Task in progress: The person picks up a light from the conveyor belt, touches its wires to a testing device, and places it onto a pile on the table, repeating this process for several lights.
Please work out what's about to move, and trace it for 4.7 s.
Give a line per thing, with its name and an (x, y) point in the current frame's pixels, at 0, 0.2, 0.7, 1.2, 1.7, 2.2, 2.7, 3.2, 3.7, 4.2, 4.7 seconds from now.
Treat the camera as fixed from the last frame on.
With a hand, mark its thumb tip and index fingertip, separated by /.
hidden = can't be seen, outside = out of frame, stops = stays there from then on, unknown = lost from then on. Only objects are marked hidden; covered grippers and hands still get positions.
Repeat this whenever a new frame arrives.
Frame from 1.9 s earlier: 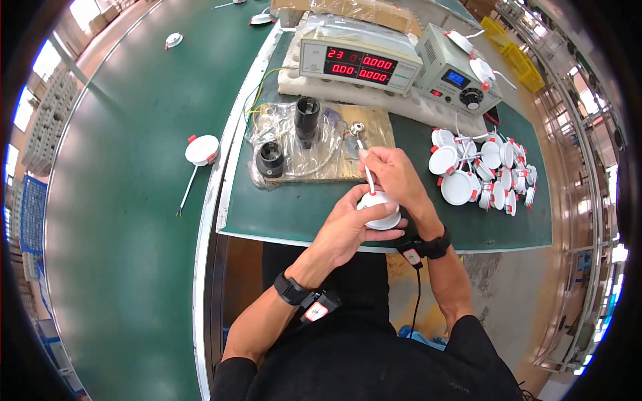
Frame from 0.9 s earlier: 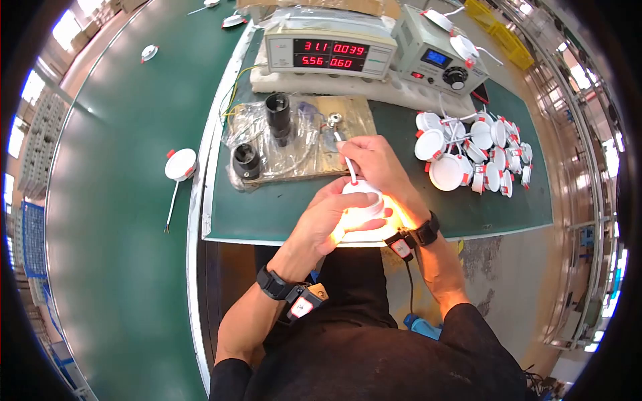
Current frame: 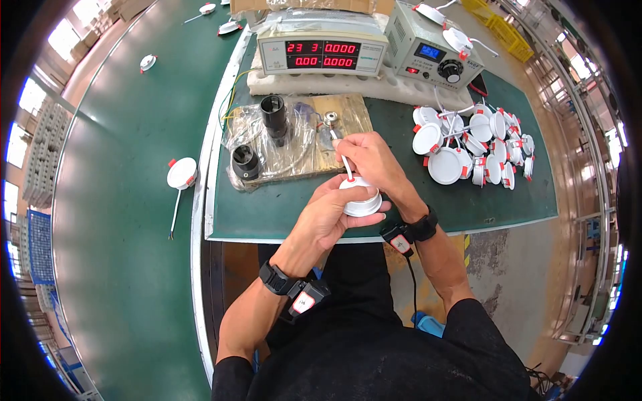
white round downlight with red clips and cable: (360, 196) (360, 196) (357, 200) (356, 199) (356, 199) (357, 199) (357, 199) (358, 199) (174, 388) outside hidden
white round downlight with red clips and cable: (182, 173) (182, 173) (182, 173) (182, 173) (182, 173) (182, 173) (182, 173) (182, 173) (182, 173) (182, 173) (168, 255)
left hand: (371, 187)/(371, 177) (370, 187)/(371, 178) (369, 195)/(370, 182) (370, 196)/(370, 183) (370, 194)/(371, 183) (367, 195)/(366, 182) (368, 193)/(367, 185) (362, 181)/(370, 178) (170, 370)/(166, 369) (179, 277)/(156, 258) (162, 278)/(161, 277)
right hand: (340, 146)/(344, 164) (340, 145)/(345, 163) (339, 147)/(345, 164) (338, 144)/(344, 164) (342, 146)/(347, 164) (341, 146)/(346, 163) (342, 147)/(346, 162) (339, 145)/(346, 162) (357, 145)/(360, 165) (350, 214)/(353, 232) (236, 277)/(227, 255)

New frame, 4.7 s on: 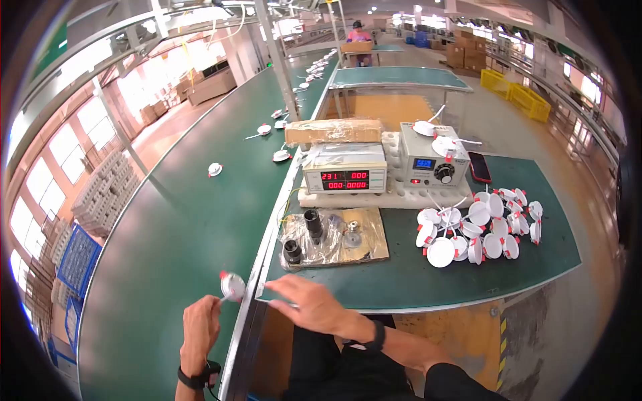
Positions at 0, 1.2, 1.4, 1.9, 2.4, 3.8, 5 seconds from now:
white round downlight with red clips and cable: (233, 287) (342, 326) (342, 325) (345, 329) (354, 299) (366, 276) (365, 273)
left hand: (219, 305)/(218, 305) (292, 284)/(305, 284) (307, 288)/(319, 282) (321, 274)/(328, 262) (359, 298)/(361, 284) (372, 271)/(375, 265) (370, 268)/(375, 264)
right hand: (273, 302)/(271, 289) (320, 305)/(320, 305) (324, 298)/(322, 301) (330, 295)/(328, 300) (353, 251)/(349, 263) (353, 239)/(358, 253) (356, 240)/(359, 252)

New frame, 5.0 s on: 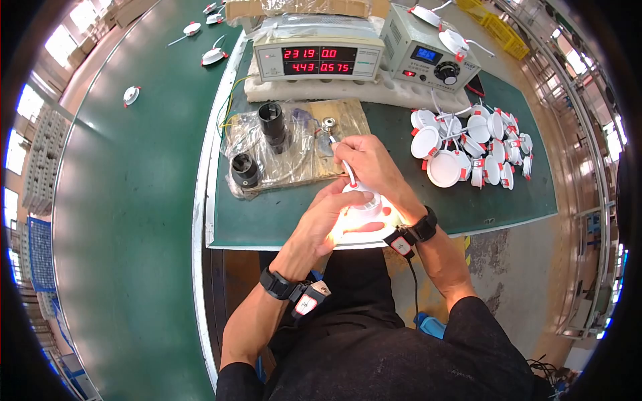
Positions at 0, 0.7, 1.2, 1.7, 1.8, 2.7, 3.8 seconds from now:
white round downlight with red clips and cable: (361, 200) (364, 202) (246, 268) outside stops
white round downlight with red clips and cable: (131, 95) (131, 95) (131, 95) (131, 95) (131, 95) (141, 96) (376, 320)
left hand: (369, 194)/(371, 184) (366, 189)/(372, 183) (253, 233)/(262, 232) outside (133, 367)/(127, 360) (138, 91)/(141, 92) (367, 304)/(362, 225)
right hand: (339, 148)/(343, 165) (337, 146)/(342, 165) (342, 162)/(351, 170) (375, 151)/(369, 161) (383, 171)/(379, 181) (421, 174)/(416, 188) (362, 297)/(361, 283)

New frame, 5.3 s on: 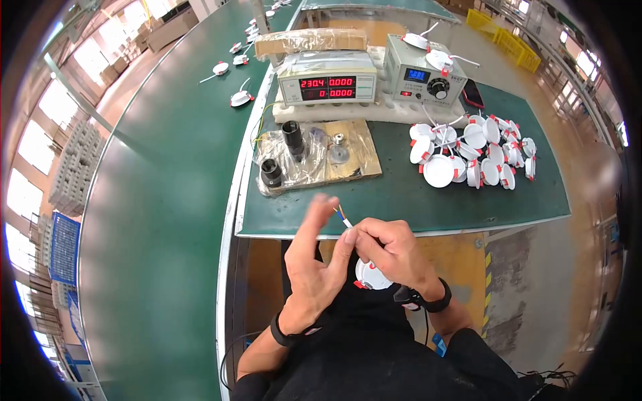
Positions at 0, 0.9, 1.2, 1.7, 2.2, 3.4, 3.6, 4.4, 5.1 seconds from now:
white round downlight with red clips and cable: (374, 272) (343, 252) (362, 217) (359, 196) stops
left hand: (349, 231)/(336, 204) (363, 250)/(355, 220) (377, 216)/(377, 202) (367, 189)/(370, 183) (366, 190)/(371, 184) (369, 185)/(373, 182) (370, 190)/(373, 183) stops
right hand: (354, 236)/(353, 241) (336, 191)/(330, 209) (350, 166)/(353, 184) (340, 154)/(347, 170) stops

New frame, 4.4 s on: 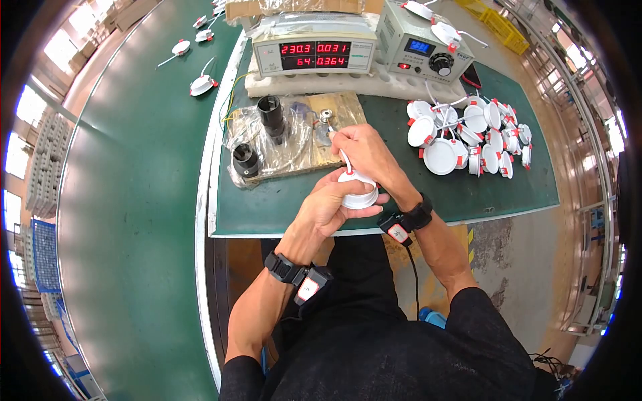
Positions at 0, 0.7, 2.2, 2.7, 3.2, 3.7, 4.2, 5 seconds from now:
white round downlight with red clips and cable: (357, 189) (357, 190) (357, 191) (261, 247) outside hidden hidden hidden
white round downlight with red clips and cable: (202, 85) (202, 85) (202, 85) (202, 85) (202, 85) (202, 85) (185, 134) (382, 316)
left hand: (368, 185)/(371, 172) (372, 185)/(372, 172) (368, 183)/(370, 174) (262, 222)/(270, 225) outside (184, 138)/(167, 124) (206, 161)/(180, 123) (328, 230)/(326, 214)
right hand: (333, 134)/(339, 154) (334, 135)/(341, 155) (335, 135)/(341, 154) (343, 148)/(347, 160) (386, 130)/(382, 146) (420, 164)/(416, 183) (374, 175)/(363, 169) (353, 261)/(338, 244)

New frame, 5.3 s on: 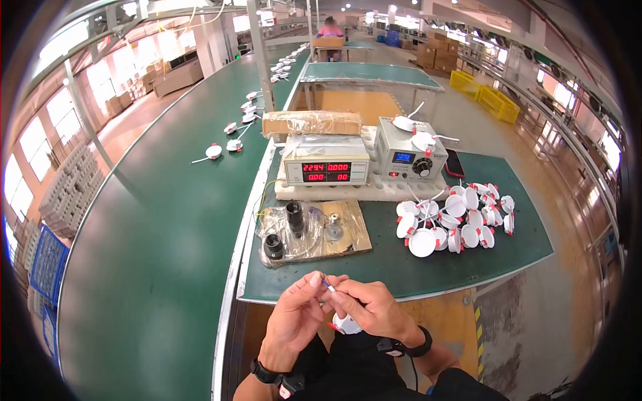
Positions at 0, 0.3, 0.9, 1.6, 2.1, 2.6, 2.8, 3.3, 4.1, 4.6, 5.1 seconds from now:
white round downlight with red clips and cable: (347, 321) (357, 323) (358, 315) (352, 284) (357, 269) stops
left hand: (316, 278)/(329, 283) (322, 282)/(331, 276) (331, 274)/(327, 252) (356, 281)/(359, 269) (361, 264)/(364, 254) stops
right hand: (336, 298)/(330, 295) (339, 298)/(335, 298) (345, 274)/(336, 284) (338, 238)/(339, 251) (337, 229)/(341, 244) stops

